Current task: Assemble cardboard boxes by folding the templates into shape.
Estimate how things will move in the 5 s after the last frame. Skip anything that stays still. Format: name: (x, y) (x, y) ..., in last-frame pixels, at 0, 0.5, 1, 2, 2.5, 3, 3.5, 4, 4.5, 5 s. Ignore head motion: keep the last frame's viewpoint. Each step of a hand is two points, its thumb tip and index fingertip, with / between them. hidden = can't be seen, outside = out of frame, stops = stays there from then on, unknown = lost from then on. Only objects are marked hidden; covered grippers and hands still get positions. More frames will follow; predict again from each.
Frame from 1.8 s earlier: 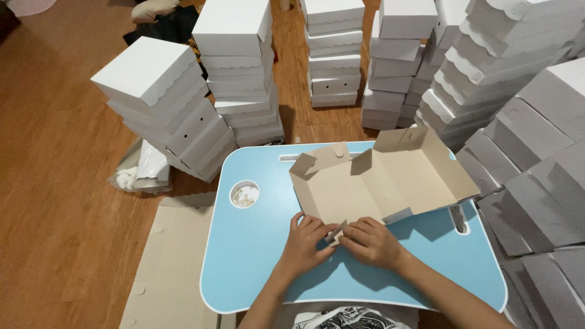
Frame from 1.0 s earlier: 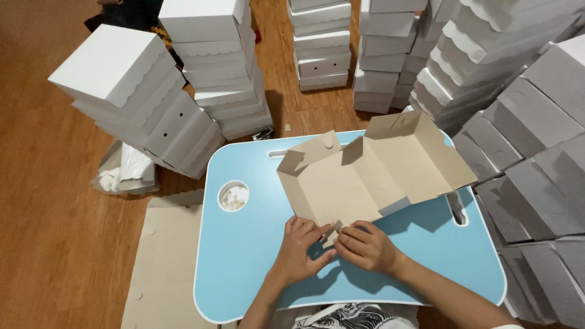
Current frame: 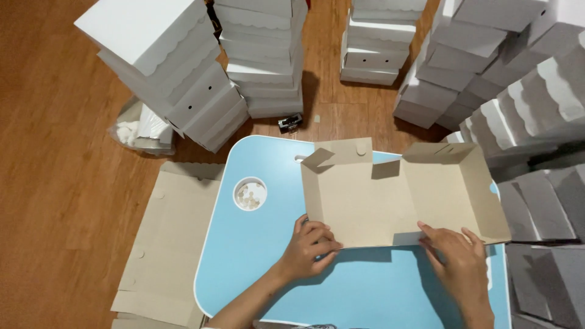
white cardboard box with brown interior: (402, 196) (388, 190) (379, 180) (385, 185) (371, 188) (340, 204) (345, 199) stops
left hand: (337, 249)/(340, 248) (344, 241)/(348, 239) (347, 234)/(340, 233) (340, 248)/(341, 228) (365, 256)/(366, 224) (350, 244)/(358, 242) (356, 246)/(360, 240) (353, 247)/(364, 244) (358, 251)/(362, 249) (361, 269)/(365, 267)
right hand: (425, 244)/(421, 225) (397, 244)/(386, 238) (390, 233)/(382, 234) (388, 231)/(382, 237) (378, 248)/(373, 248) (360, 260)/(360, 263) (369, 240)/(368, 229) (367, 236)/(364, 225) (371, 235)/(368, 232) (366, 235)/(367, 234)

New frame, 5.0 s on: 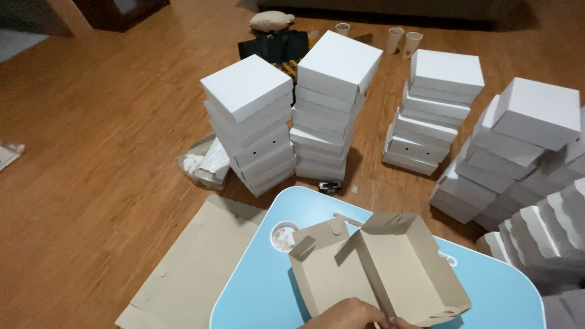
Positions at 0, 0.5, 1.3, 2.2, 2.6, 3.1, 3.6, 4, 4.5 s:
white cardboard box with brown interior: (373, 271) (385, 269) (376, 245) (379, 254) (386, 257) (387, 292) (366, 311) (357, 313) (392, 284)
left hand: outside outside/(392, 326) (379, 298)/(380, 266) (382, 306)/(399, 300) (363, 289)/(368, 295) (342, 276)/(329, 282) (310, 245)/(311, 258) (309, 240)/(313, 244) (320, 237)/(325, 228)
right hand: (387, 318)/(389, 319) outside/(417, 306) (430, 322)/(431, 315) outside outside outside outside/(437, 323) outside outside

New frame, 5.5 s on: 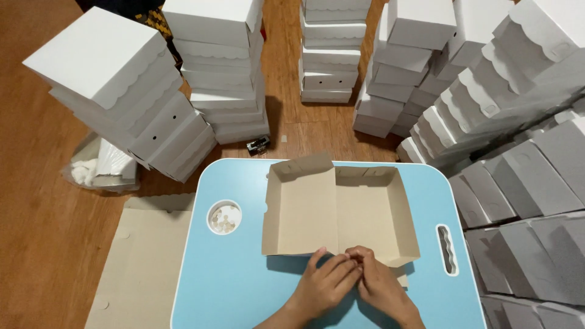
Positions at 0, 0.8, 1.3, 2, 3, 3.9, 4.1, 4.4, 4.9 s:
white cardboard box with brown interior: (335, 212) (314, 202) (313, 208) (331, 205) (334, 215) stops
left hand: (352, 272)/(359, 270) (323, 252)/(329, 251) (332, 264)/(334, 263) (350, 254)/(357, 248) (338, 257)/(336, 266) (340, 257)/(345, 259) (341, 258)/(345, 261) stops
right hand: (357, 272)/(351, 253) (338, 271)/(337, 261) (344, 270)/(340, 268) (348, 280)/(348, 284) (350, 279)/(348, 287) (346, 277)/(344, 286) (348, 271)/(346, 284) (350, 279)/(347, 290) (344, 285)/(348, 295)

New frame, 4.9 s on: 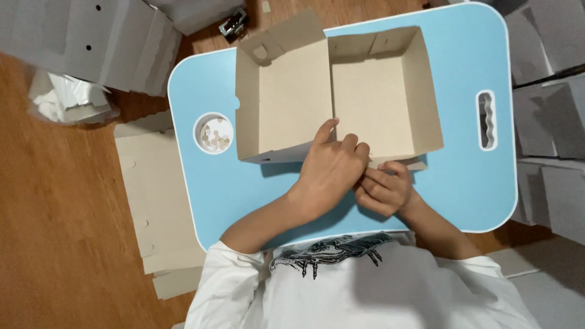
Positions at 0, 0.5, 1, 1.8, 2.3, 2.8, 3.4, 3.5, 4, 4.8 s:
white cardboard box with brown interior: (331, 99) (332, 92) (332, 91) (332, 85) (329, 78) (329, 82) (308, 83) (303, 84) (302, 97) (299, 106)
left hand: (350, 153)/(355, 155) (354, 150)/(358, 149) (351, 144)/(358, 143) (344, 144)/(345, 144) (334, 150)/(345, 143) (336, 147)/(349, 143) (324, 136)/(336, 136) (325, 137)/(336, 136) (353, 137)/(367, 114) (369, 146)/(380, 141)
right hand: (352, 182)/(357, 190) (352, 166)/(364, 176) (350, 169)/(361, 172) (354, 160)/(353, 157) (360, 144)/(358, 146) (359, 142)/(361, 145) (377, 120)/(379, 116) (385, 117)/(384, 116) (370, 137)/(371, 143) (371, 154)/(375, 159)

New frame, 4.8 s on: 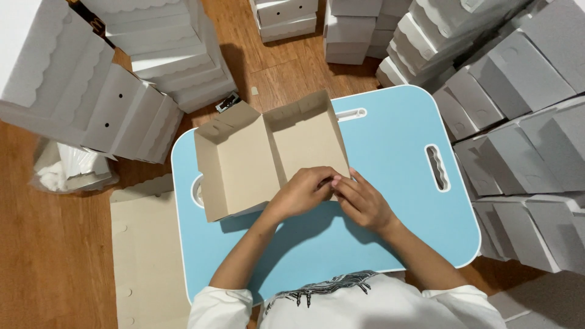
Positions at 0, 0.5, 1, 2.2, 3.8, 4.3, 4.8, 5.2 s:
white cardboard box with brown interior: (272, 157) (273, 157) (272, 160) (267, 166) (297, 153) (324, 165) stops
left hand: (333, 187)/(343, 183) (330, 187)/(340, 182) (333, 187)/(342, 182) (331, 192)/(340, 184) (310, 224)/(327, 224) (275, 219)/(299, 212) (265, 116)/(250, 99) (283, 111)/(270, 98)
right hand: (336, 194)/(341, 198) (331, 195)/(336, 199) (337, 192)/(337, 196) (338, 186)/(337, 192) (578, 262)/(568, 256) unknown

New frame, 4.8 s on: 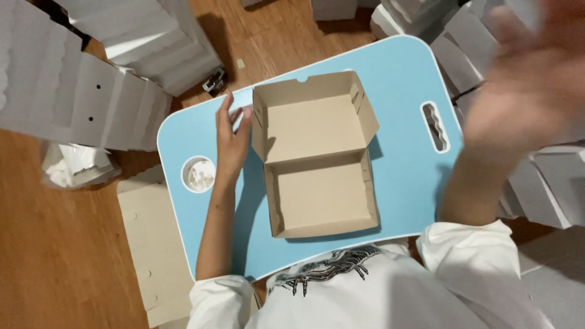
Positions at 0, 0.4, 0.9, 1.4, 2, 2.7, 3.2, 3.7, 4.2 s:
white cardboard box with brown interior: (317, 157) (317, 156) (326, 144) (325, 155) (332, 170) (320, 169) (327, 167) (318, 166) (317, 161)
left hand: (248, 114)/(231, 95) (265, 108)/(252, 90) (243, 166)/(240, 117) (282, 221)/(290, 202) (297, 215)/(285, 199) (302, 208)/(270, 196) (294, 206)/(277, 201) (288, 209)/(279, 197) (292, 225)/(279, 196)

